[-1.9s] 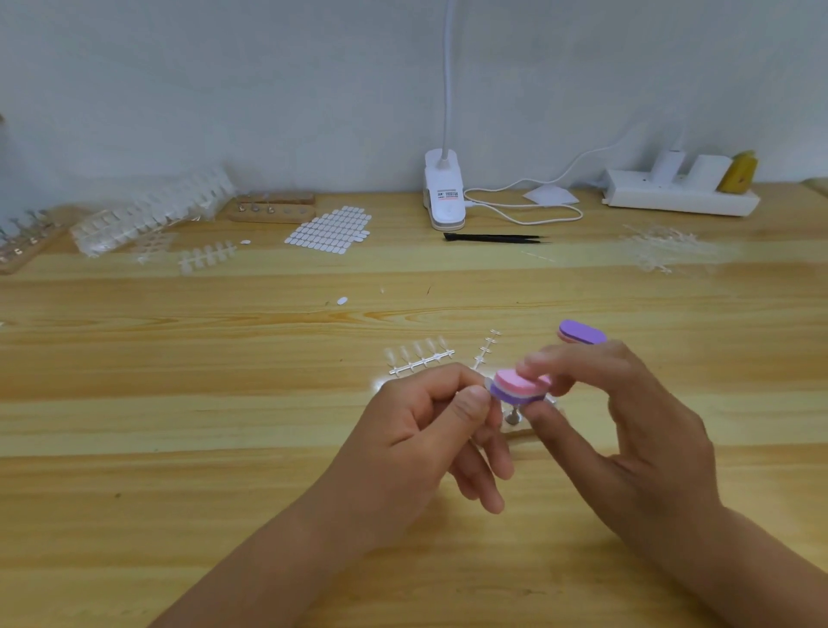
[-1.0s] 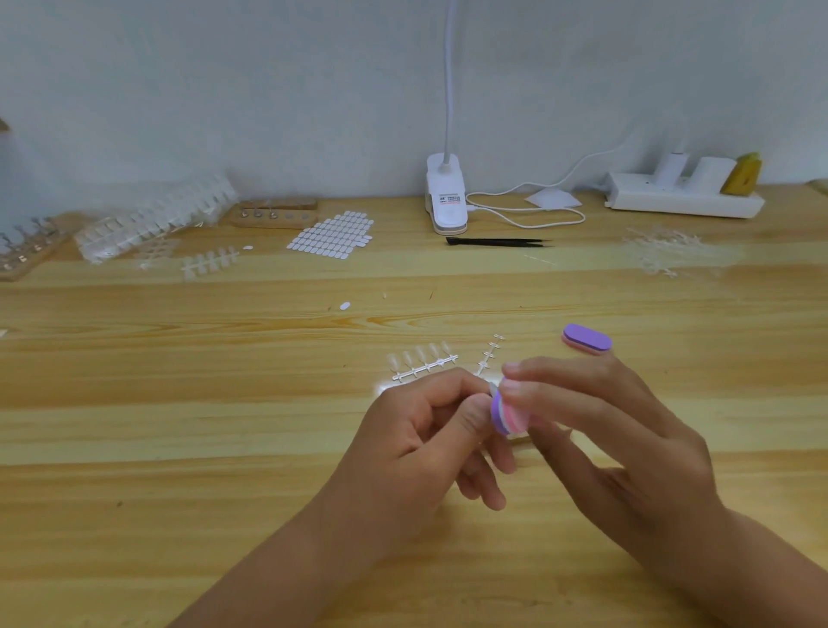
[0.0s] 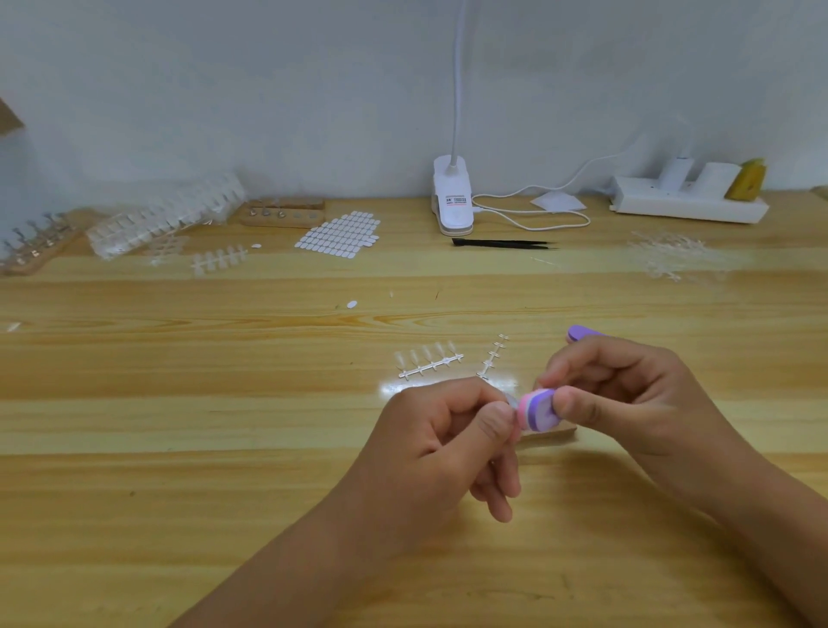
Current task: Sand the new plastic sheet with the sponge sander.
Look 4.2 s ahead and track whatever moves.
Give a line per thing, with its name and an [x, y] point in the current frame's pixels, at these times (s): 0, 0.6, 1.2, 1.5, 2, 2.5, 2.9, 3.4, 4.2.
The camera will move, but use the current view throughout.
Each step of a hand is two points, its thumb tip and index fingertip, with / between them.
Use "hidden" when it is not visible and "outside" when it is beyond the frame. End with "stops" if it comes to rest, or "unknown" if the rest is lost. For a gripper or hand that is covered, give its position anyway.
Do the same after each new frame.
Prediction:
light purple and pink sponge sander: [540, 410] [538, 408] [538, 418] [526, 429] [535, 407] [543, 405] [532, 406] [562, 359] [550, 370]
metal holder with clear nail tip: [511, 401] [508, 393] [512, 395] [515, 400] [511, 406] [507, 412] [493, 395] [476, 375] [491, 420]
left hand: [504, 406]/[514, 447] [507, 393]/[514, 437] [505, 403]/[523, 431] [503, 401]/[522, 432] [511, 402]/[518, 408] [503, 403]/[514, 401] [499, 407]/[509, 403] [485, 382]/[478, 378] [497, 428]/[494, 423]
right hand: [544, 414]/[552, 393] [568, 405]/[548, 388] [572, 406]/[555, 394] [562, 416]/[548, 407] [561, 376]/[546, 393] [569, 383]/[553, 394] [554, 384]/[549, 399] [592, 346]/[576, 353] [571, 355]/[561, 365]

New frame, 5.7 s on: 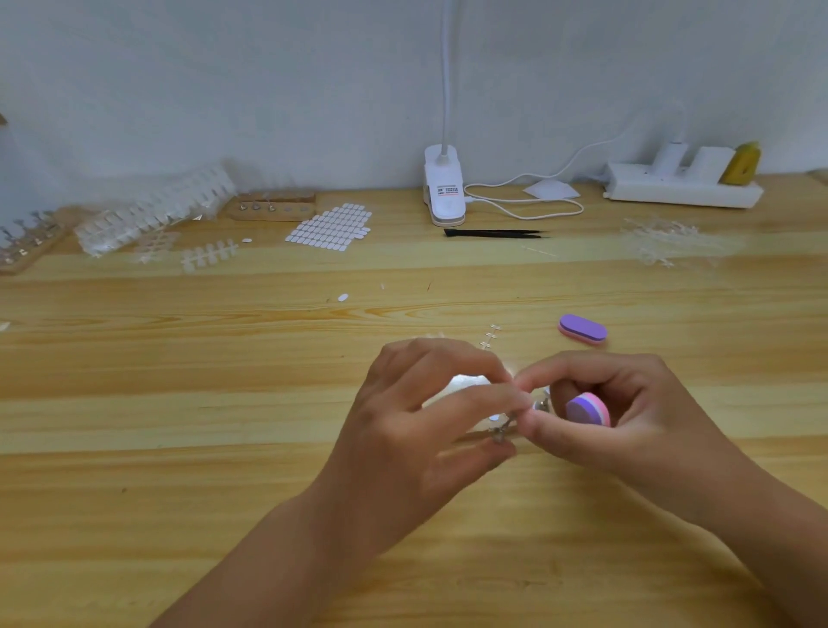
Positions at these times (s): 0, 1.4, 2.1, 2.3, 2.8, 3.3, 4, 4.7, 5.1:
light purple and pink sponge sander: [587, 412] [549, 434] [556, 434] [569, 411] [552, 420] [546, 448] [560, 429] [551, 433] [564, 401]
metal holder with clear nail tip: [510, 422] [533, 456] [534, 448] [536, 438] [533, 446] [535, 451] [538, 457] [534, 456] [533, 437]
left hand: [513, 423]/[513, 386] [569, 484]/[555, 409] [564, 484]/[555, 412] [562, 477]/[556, 408] [557, 479]/[553, 415] [561, 495]/[562, 428] [570, 491]/[565, 424] [562, 485]/[558, 419] [561, 473]/[553, 413]
right hand: [519, 425]/[509, 403] [525, 358]/[565, 404] [534, 355]/[573, 405] [553, 336]/[582, 395] [538, 339]/[587, 384] [543, 362]/[588, 413] [541, 350]/[592, 410] [541, 350]/[594, 407] [549, 339]/[582, 397]

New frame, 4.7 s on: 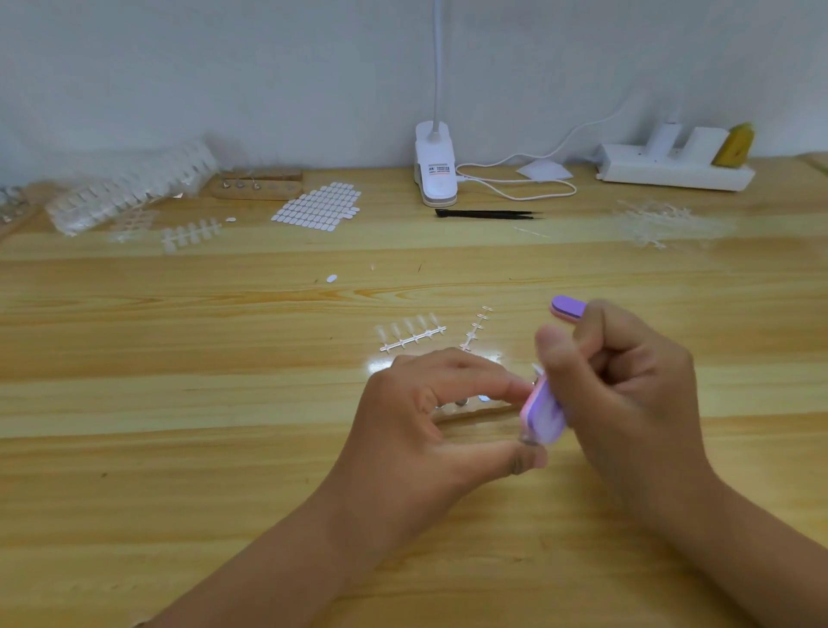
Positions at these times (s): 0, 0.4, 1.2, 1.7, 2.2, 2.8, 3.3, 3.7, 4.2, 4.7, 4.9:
light purple and pink sponge sander: [543, 412] [556, 380] [557, 410] [563, 408] [572, 379] [573, 397] [565, 415] [581, 383] [585, 378] [588, 363] [583, 377]
metal holder with clear nail tip: [527, 435] [525, 416] [534, 437] [539, 427] [537, 404] [538, 405] [537, 401] [541, 401] [533, 388] [519, 373] [520, 376]
left hand: [553, 463]/[551, 397] [553, 451]/[546, 391] [571, 476]/[567, 400] [563, 472]/[564, 407] [559, 459]/[556, 398] [548, 451]/[564, 407] [543, 436]/[563, 398] [549, 448]/[559, 399] [545, 420]/[558, 382] [515, 385]/[530, 360] [515, 392]/[530, 390]
right hand: [534, 328]/[588, 385] [543, 318]/[575, 376] [571, 311]/[601, 381] [587, 312]/[612, 381] [586, 301]/[603, 366] [606, 296]/[617, 370] [596, 311]/[608, 383] [609, 303]/[623, 366] [629, 295]/[627, 360] [616, 286]/[628, 347] [610, 295]/[621, 356]

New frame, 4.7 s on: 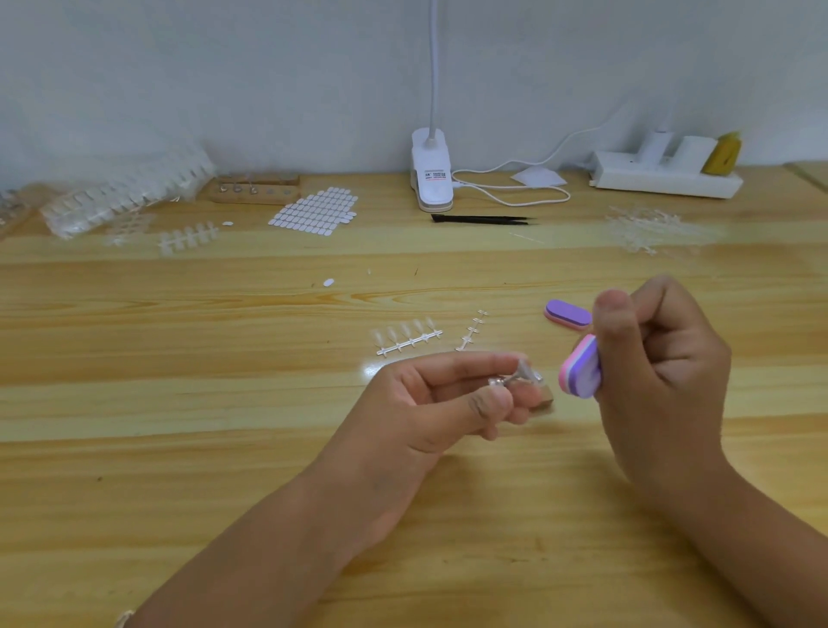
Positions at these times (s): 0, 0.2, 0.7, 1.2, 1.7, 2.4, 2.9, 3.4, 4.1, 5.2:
light purple and pink sponge sander: [581, 366] [576, 380] [552, 398] [557, 396] [562, 402] [578, 402] [567, 425] [585, 388] [569, 409] [583, 380]
metal holder with clear nail tip: [514, 375] [515, 379] [525, 396] [528, 393] [533, 396] [534, 395] [543, 415] [536, 413] [535, 427] [528, 420]
left hand: [510, 388]/[525, 363] [510, 395]/[525, 393] [526, 415]/[532, 404] [523, 412]/[537, 408] [526, 416]/[541, 416] [522, 410]/[545, 416] [533, 431]/[554, 433] [522, 421]/[550, 443] [524, 428]/[526, 472] [517, 415]/[523, 460]
right hand: [608, 291]/[620, 350] [602, 299]/[613, 359] [572, 328]/[586, 386] [584, 320]/[594, 381] [594, 320]/[603, 385] [634, 314]/[620, 370] [608, 340]/[601, 385] [636, 304]/[623, 359] [587, 328]/[609, 395] [581, 302]/[606, 361]

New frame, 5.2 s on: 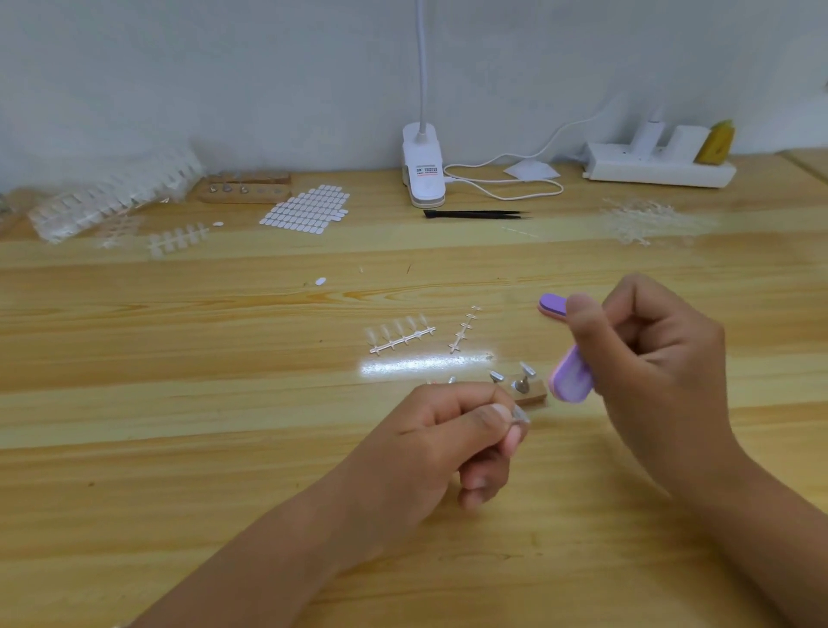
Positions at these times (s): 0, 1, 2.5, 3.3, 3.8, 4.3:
light purple and pink sponge sander: [573, 374] [628, 304] [624, 311] stops
metal holder with clear nail tip: [519, 416] [424, 320] [469, 358] [476, 362] [474, 365] [475, 374]
left hand: [508, 411]/[514, 456] [424, 335]/[430, 317] [482, 376]/[475, 359] [470, 374]/[482, 364] [480, 375]/[487, 363] [487, 395]/[483, 385]
right hand: [571, 295]/[597, 354] [614, 310]/[609, 303] [684, 225]/[686, 232] [507, 373]/[482, 352] [490, 368]/[471, 360] [481, 379]/[479, 373]

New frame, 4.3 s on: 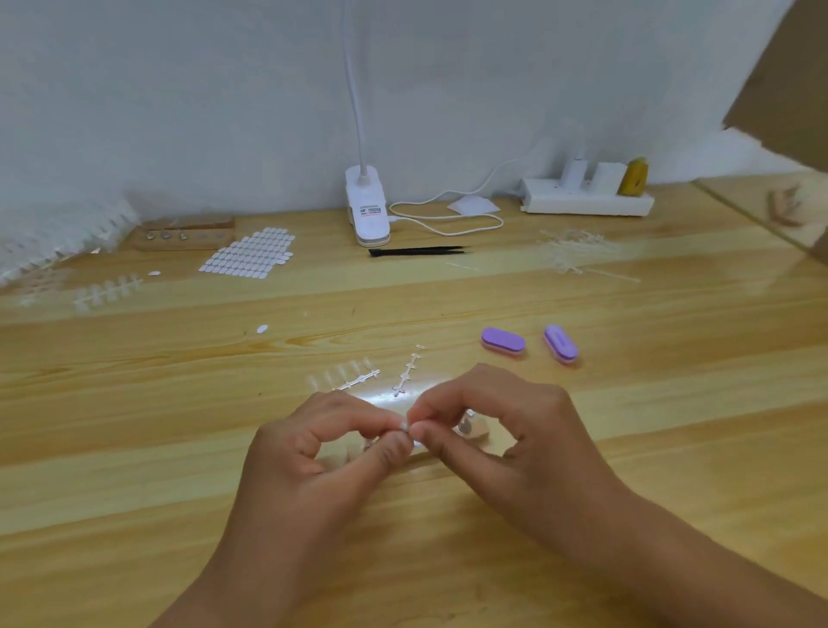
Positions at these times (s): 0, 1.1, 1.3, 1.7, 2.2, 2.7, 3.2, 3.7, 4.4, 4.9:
dark purple and pink sponge sander: [503, 341] [503, 341] [503, 341] [482, 346] [414, 397] [433, 385] [404, 418] [425, 391] [412, 416] [428, 391]
metal holder with clear nail tip: [405, 426] [411, 437] [391, 426] [382, 408] [399, 427] [397, 421] [397, 441] [394, 430] [405, 441] [399, 417]
left hand: [414, 449]/[414, 437] [431, 466]/[413, 406] [411, 454]/[395, 403] [407, 435]/[388, 374] [424, 447]/[410, 389] [425, 455]/[406, 397] [421, 455]/[410, 394] [420, 463]/[406, 408] [429, 456]/[420, 395] [419, 435]/[418, 389]
right hand: [412, 430]/[410, 424] [421, 429]/[419, 418] [483, 342]/[479, 332] [483, 360]/[472, 332] [428, 399]/[419, 367] [450, 388]/[434, 363] [433, 406]/[411, 385] [444, 390]/[426, 365] [440, 406]/[421, 384] [448, 388]/[443, 361]

